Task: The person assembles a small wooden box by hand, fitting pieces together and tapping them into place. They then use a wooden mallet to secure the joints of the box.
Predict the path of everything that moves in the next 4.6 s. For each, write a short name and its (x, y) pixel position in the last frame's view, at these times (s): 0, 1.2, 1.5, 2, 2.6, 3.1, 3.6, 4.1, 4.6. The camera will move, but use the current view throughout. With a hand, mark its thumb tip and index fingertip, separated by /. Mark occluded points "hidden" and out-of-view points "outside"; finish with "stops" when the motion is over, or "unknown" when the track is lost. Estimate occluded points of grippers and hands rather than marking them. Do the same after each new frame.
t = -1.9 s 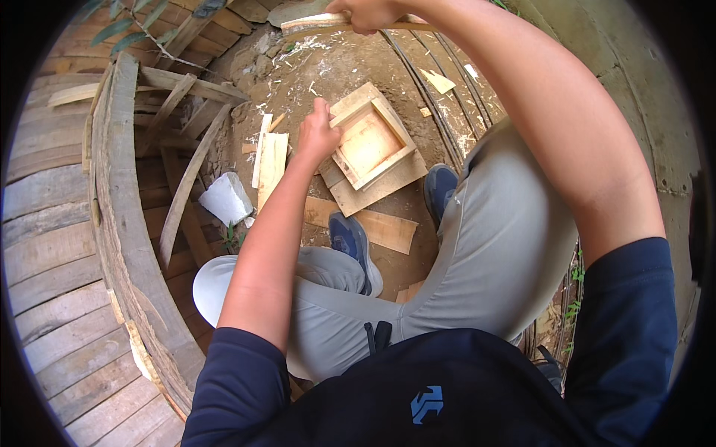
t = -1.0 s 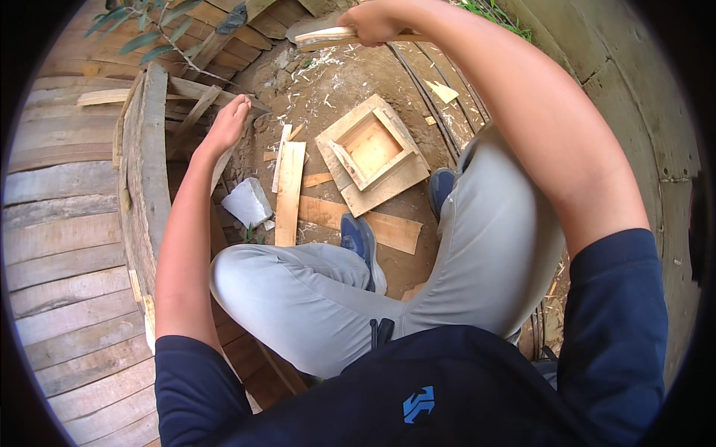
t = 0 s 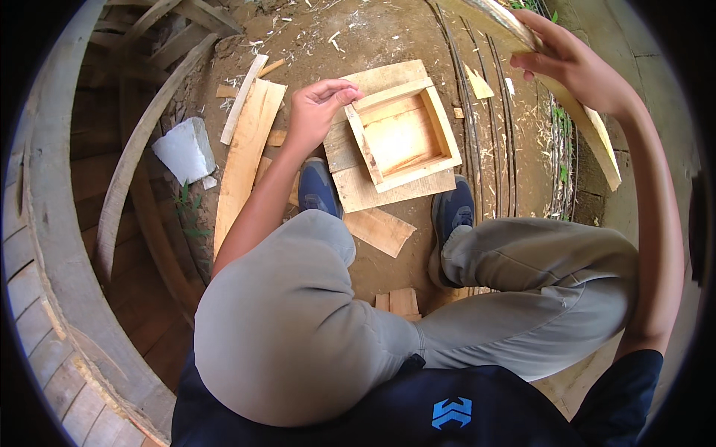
long wooden plank mallet: (543, 61) (502, 81) (470, 114) (471, 123) (526, 92) (452, 152) (427, 122) (416, 136) (416, 124)
left hand: (354, 91)/(356, 87) (359, 96)/(361, 92) (359, 97)/(361, 96) (356, 93)/(358, 89) (358, 93)/(361, 90) (363, 95)/(365, 90) stops
right hand: (515, 58)/(499, 16) (470, 82)/(457, 45) (461, 124)/(461, 93) (460, 127)/(454, 92) (488, 89)/(485, 31) (453, 207)/(471, 170) (433, 188)/(453, 164) (425, 194)/(443, 178) (426, 194)/(446, 172)

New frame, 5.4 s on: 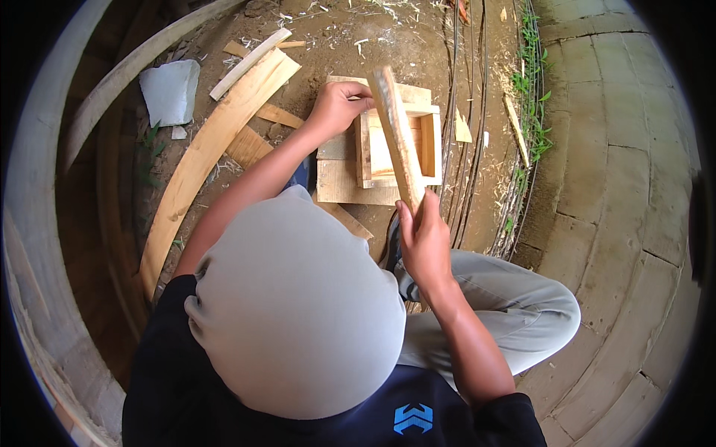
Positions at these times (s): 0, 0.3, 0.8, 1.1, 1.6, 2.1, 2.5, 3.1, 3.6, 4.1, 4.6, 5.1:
long wooden plank mallet: (403, 151) (410, 147) (400, 143) (403, 145) (408, 140) (420, 131) (430, 130) (425, 133) (400, 148) (411, 142) (439, 137) (438, 132)
left hand: (375, 102)/(373, 100) (378, 102)/(377, 99) (375, 102)/(374, 99) (376, 104)/(375, 100) (376, 102)/(377, 98) (374, 103)/(374, 99) (373, 106)/(374, 97) (376, 116)/(374, 101) (376, 139)/(364, 98) stops
right hand: (404, 206)/(422, 190) (409, 203)/(427, 189) (399, 197)/(415, 195) (403, 199)/(420, 184) (400, 196)/(420, 187) (409, 192)/(428, 190) (416, 191)/(434, 177) (411, 196)/(435, 178) (402, 202)/(419, 188) (405, 193)/(422, 188) (413, 189)/(428, 192) (417, 188)/(435, 191)

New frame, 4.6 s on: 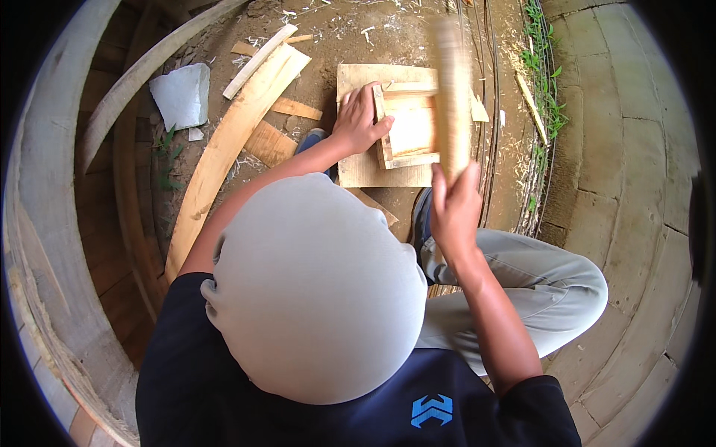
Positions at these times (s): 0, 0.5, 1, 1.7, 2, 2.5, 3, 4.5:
long wooden plank mallet: (453, 114) (451, 108) (451, 111) (422, 123) (440, 115) (444, 112) (431, 118) (440, 96)
left hand: (390, 118)/(375, 83) (393, 118)/(376, 82) (392, 118)/(377, 82) (392, 120)/(377, 85) (391, 120)/(375, 84) (391, 117)/(376, 82) (392, 109)/(380, 77) (390, 84)/(391, 84)

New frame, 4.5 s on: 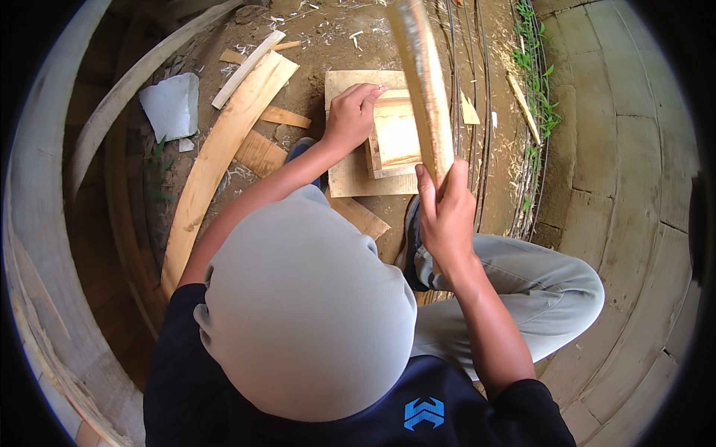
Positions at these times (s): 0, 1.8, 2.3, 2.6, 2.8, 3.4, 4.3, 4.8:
long wooden plank mallet: (428, 103) (403, 118) (416, 98) (435, 92) (447, 90) (406, 101) (397, 117) (399, 114)

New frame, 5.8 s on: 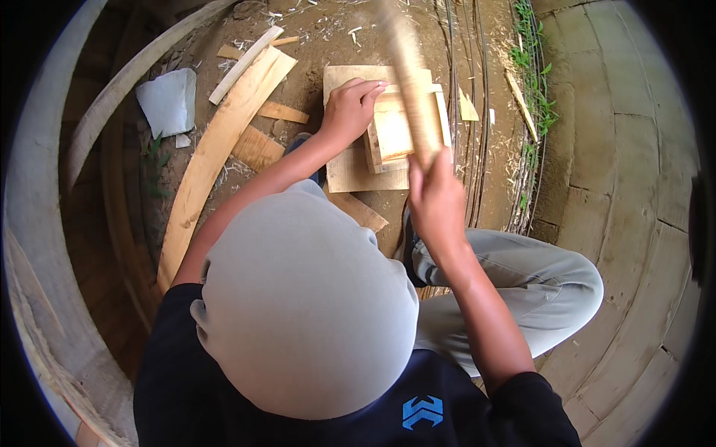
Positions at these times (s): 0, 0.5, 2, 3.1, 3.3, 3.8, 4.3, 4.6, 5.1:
long wooden plank mallet: (416, 92) (489, 77) (413, 92) (436, 88) (401, 111) (399, 108) (469, 101) (412, 103) (459, 86)
left hand: (377, 90)/(379, 87) (379, 99)/(377, 82) (376, 90)/(374, 86) (379, 92)/(377, 85) (376, 91)/(374, 84) (378, 92)/(376, 85) (377, 103)/(374, 82) (382, 109)/(370, 87) (384, 141)/(354, 92)
right hand: (414, 160)/(432, 166) (455, 133)/(469, 144) (408, 165)/(427, 158) (413, 163)/(432, 164) (412, 169)/(429, 169) (409, 164)/(428, 166) (447, 143)/(452, 143) (409, 159)/(422, 163) (423, 164)/(442, 158)

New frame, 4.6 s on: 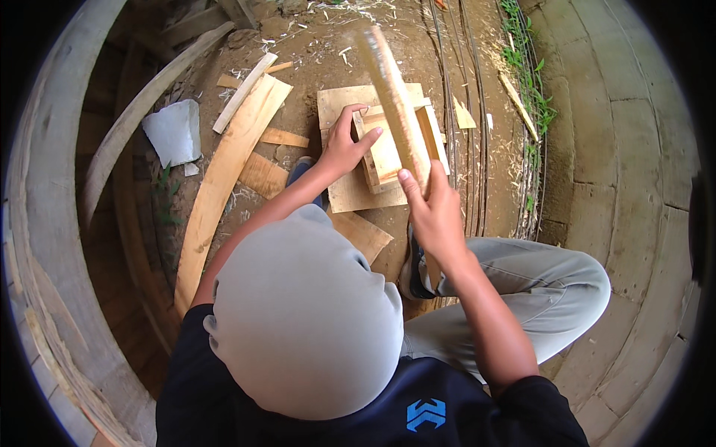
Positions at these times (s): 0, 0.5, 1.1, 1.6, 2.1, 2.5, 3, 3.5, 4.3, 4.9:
long wooden plank mallet: (403, 121) (444, 99) (433, 90) (397, 124) (410, 95) (413, 110) (428, 100) (403, 119) (396, 127) (442, 108)
left hand: (377, 127)/(364, 106) (382, 159)/(349, 113) (382, 157)/(348, 114) (382, 155)/(350, 112) stops
right hand: (403, 176)/(418, 178) (416, 180)/(435, 172) (420, 169)/(437, 172) (404, 183)/(423, 183) (402, 180)/(422, 172) (404, 180)/(420, 179) (413, 182)/(431, 181) (409, 179)/(424, 177) (407, 184)/(425, 182) (410, 185)/(424, 184)

